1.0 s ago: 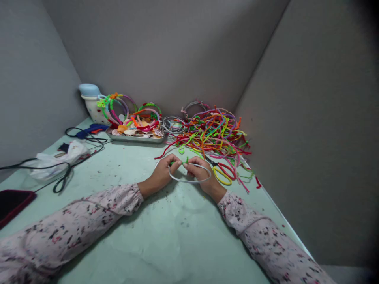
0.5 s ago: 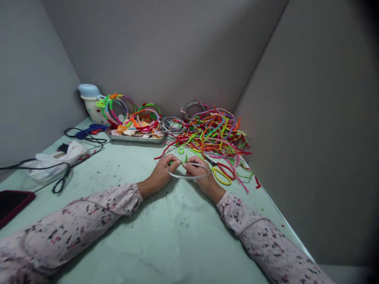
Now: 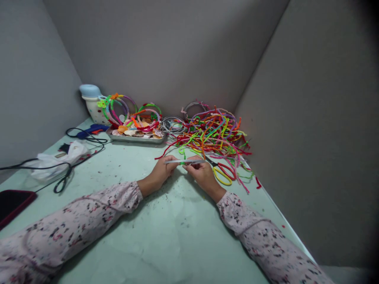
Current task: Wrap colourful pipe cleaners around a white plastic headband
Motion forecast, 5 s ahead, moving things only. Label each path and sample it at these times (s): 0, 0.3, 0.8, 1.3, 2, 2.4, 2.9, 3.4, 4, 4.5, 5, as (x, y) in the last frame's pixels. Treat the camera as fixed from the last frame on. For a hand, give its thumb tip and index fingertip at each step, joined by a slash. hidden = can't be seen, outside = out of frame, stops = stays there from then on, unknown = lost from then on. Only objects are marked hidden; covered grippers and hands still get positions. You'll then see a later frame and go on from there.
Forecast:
right hand: (185, 165)/(185, 164) (186, 166)/(183, 163) (187, 165)/(183, 162) (187, 164)/(184, 161) (186, 164)/(185, 163) (188, 162)/(186, 164) (189, 162)/(187, 165) (189, 161)/(189, 167) (189, 161)/(189, 169) (189, 161)/(191, 170) (190, 163)/(191, 172)

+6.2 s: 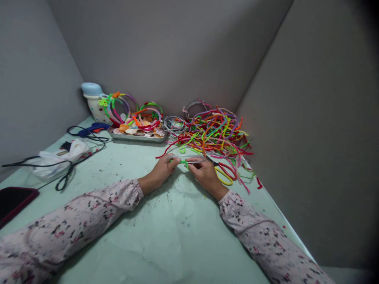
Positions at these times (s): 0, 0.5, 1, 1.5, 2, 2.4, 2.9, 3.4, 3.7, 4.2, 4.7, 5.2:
white plastic headband: (185, 159) (188, 164) (189, 169) (188, 168) (191, 171) (187, 165) stops

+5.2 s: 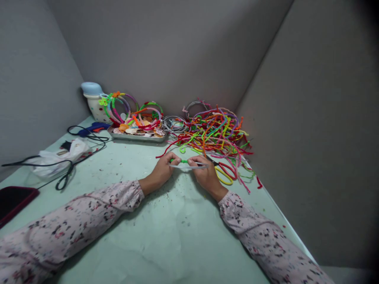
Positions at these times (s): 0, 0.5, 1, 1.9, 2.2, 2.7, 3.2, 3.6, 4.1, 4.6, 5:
right hand: (190, 161)/(188, 163) (190, 161)/(188, 164) (191, 161)/(190, 168) (192, 163)/(193, 171) (191, 163)/(187, 164) (189, 164)/(185, 160) (188, 164)/(187, 162) (188, 163)/(187, 163) (187, 162)/(187, 163) (186, 163)/(189, 165) (187, 163)/(190, 166)

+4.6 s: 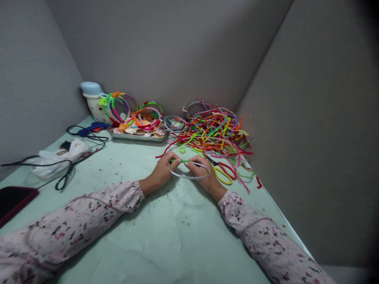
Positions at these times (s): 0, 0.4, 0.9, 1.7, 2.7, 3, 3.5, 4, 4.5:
white plastic headband: (189, 170) (190, 171) (186, 163) (186, 163) (186, 163) (187, 162) (189, 166) stops

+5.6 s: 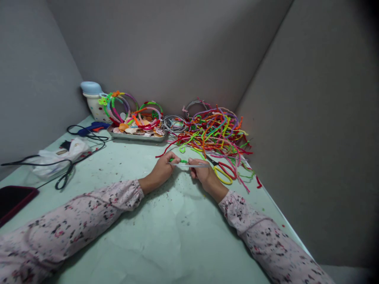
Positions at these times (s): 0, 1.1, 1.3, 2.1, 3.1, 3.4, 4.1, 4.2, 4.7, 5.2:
white plastic headband: (189, 164) (185, 160) (186, 161) (188, 169) (190, 169) (190, 171) (195, 169) (198, 170) (197, 166) (196, 161)
green pipe cleaner: (184, 161) (183, 161) (183, 162) (184, 161) (184, 159) (183, 160) (183, 157) (185, 156) (183, 153) (183, 148)
left hand: (179, 159)/(177, 163) (180, 159)/(177, 163) (180, 160)/(178, 163) (182, 158)/(179, 163) (181, 158)/(178, 162) (180, 158)/(179, 162) (182, 164)/(183, 156) (178, 164)/(181, 154) (184, 150)/(183, 157) (182, 148)/(180, 155)
right hand: (190, 158)/(189, 169) (188, 164)/(187, 162) (188, 164)/(187, 162) (188, 162)/(188, 163) (187, 160)/(187, 161) (188, 161)/(187, 161) (192, 156)/(191, 155) (195, 154)/(193, 153) (190, 150)/(189, 149) (186, 147)/(185, 145)

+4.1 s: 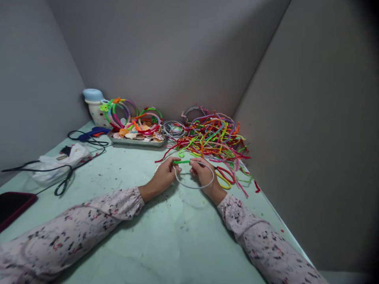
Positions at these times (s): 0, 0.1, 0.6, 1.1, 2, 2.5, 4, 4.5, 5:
white plastic headband: (194, 174) (197, 175) (196, 171) (195, 166) (197, 166) (199, 167) (195, 158) (197, 162) (191, 166)
green pipe cleaner: (182, 162) (184, 161) (182, 158) (182, 153) (185, 154) stops
left hand: (181, 169)/(182, 161) (177, 169)/(180, 159) (183, 155)/(182, 162) (181, 153)/(179, 160) (183, 156)/(182, 162) (183, 154)/(183, 161) (184, 153)/(179, 160) (185, 158)/(181, 164) (186, 158)/(182, 165)
right hand: (191, 161)/(190, 160) (194, 159)/(192, 158) (189, 155)/(188, 154) (185, 152)/(184, 150) (187, 154)/(185, 151) (188, 153)/(187, 154) (190, 152)/(187, 152) (188, 150)/(186, 154) (185, 154)/(184, 154)

